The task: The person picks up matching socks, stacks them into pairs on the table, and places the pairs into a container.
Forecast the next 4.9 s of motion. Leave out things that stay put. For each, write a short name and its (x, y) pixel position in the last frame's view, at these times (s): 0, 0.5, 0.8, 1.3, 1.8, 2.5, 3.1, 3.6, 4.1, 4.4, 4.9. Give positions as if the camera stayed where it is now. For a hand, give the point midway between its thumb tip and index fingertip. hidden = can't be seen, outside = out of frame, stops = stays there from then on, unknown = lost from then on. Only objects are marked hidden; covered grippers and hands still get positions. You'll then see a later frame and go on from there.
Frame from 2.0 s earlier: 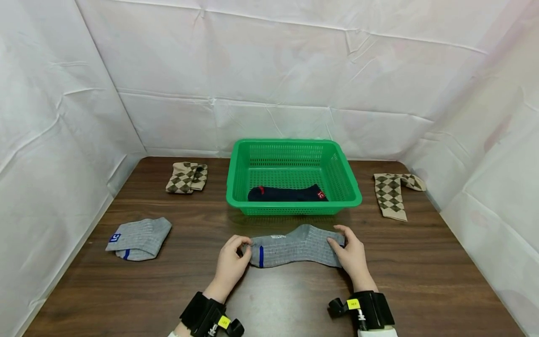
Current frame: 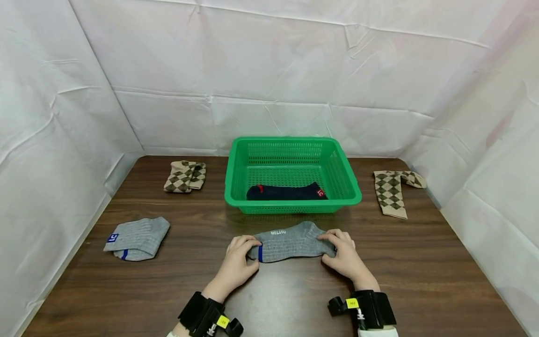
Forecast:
left hand: (258, 255) (258, 255) (257, 251) (254, 251) (251, 248) (255, 246) (248, 246) (246, 242) (245, 243) (244, 240) (254, 247)
right hand: (320, 250) (325, 245) (330, 242) (332, 238) (335, 237) (337, 231) (338, 231) (335, 230) (332, 234) (332, 236) (319, 245)

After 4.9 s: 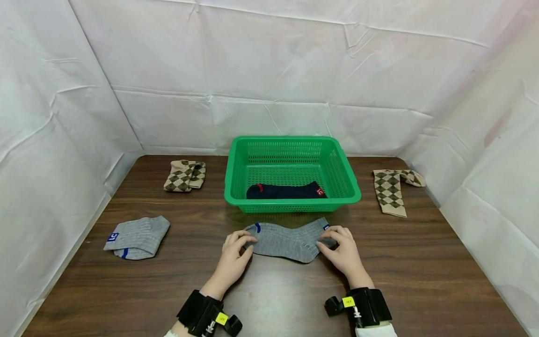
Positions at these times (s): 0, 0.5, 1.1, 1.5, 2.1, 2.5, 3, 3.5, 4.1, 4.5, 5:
left hand: (254, 246) (254, 243) (256, 243) (258, 248) (257, 245) (252, 240) (248, 241) (221, 231) (163, 227) (154, 231) (160, 233)
right hand: (319, 243) (317, 244) (316, 240) (317, 242) (320, 239) (325, 235) stops

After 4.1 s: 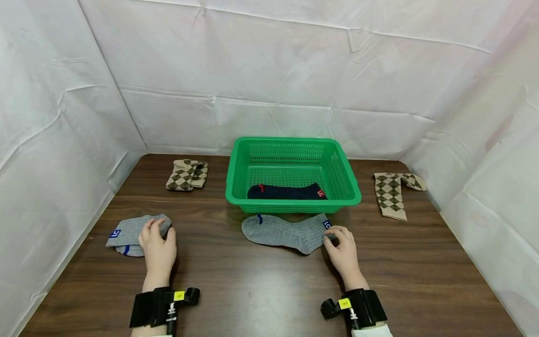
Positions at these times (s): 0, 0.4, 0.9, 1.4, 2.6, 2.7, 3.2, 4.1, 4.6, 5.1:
gray sock with blue stripe and logo: (137, 232) (139, 232) (141, 231) (156, 230) (188, 243) (191, 245) (204, 254) (229, 265) (249, 270) (262, 270)
left hand: (165, 225) (156, 228) (161, 231) (178, 232) (194, 236) (196, 238) (207, 248) (234, 256) (257, 263) (258, 257)

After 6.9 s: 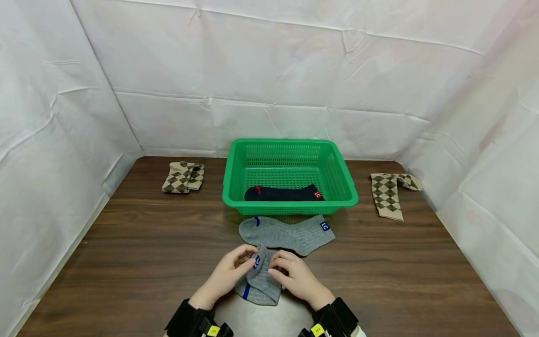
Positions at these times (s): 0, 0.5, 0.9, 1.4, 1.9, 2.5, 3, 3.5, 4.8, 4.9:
gray sock with blue stripe and logo: (262, 277) (268, 280) (267, 279) (272, 279) (283, 275) (290, 268) stops
left hand: (256, 259) (267, 271) (252, 261) (246, 277) (248, 269) (243, 270) (244, 260) (249, 269) (253, 275) (252, 274)
right hand: (267, 274) (274, 271) (276, 271) (291, 269) (318, 264) (326, 264) (333, 261) (323, 261) (322, 274) (322, 272)

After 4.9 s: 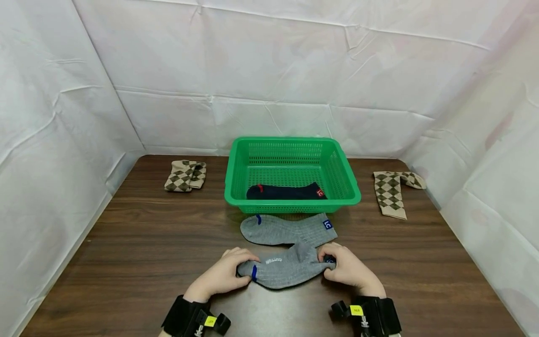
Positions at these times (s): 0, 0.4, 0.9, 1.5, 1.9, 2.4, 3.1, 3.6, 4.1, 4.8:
left hand: (254, 272) (253, 262) (250, 265) (247, 263) (233, 259) (239, 258) (239, 252) (237, 252) (239, 258) (242, 260)
right hand: (324, 271) (323, 263) (322, 255) (326, 242) (324, 244) (322, 254) (324, 254) (329, 250) (331, 259) (334, 270)

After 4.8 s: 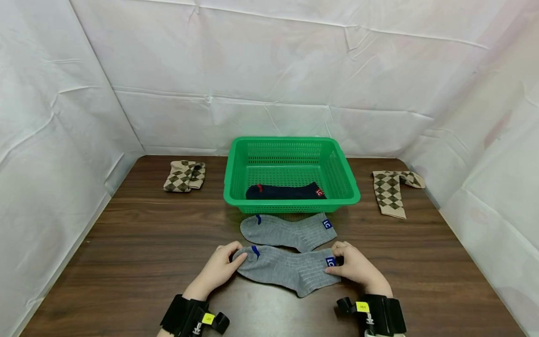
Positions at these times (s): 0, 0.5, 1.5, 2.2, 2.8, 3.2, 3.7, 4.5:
gray sock with blue stripe and logo: (289, 270) (290, 256) (291, 233) (289, 229) (289, 228) (289, 228) (289, 228) (285, 238)
left hand: (241, 260) (238, 242) (243, 236) (245, 233) (248, 234) (250, 232) (258, 241) (254, 249)
right hand: (334, 269) (326, 252) (339, 229) (328, 227) (323, 231) (323, 232) (311, 240) (308, 254)

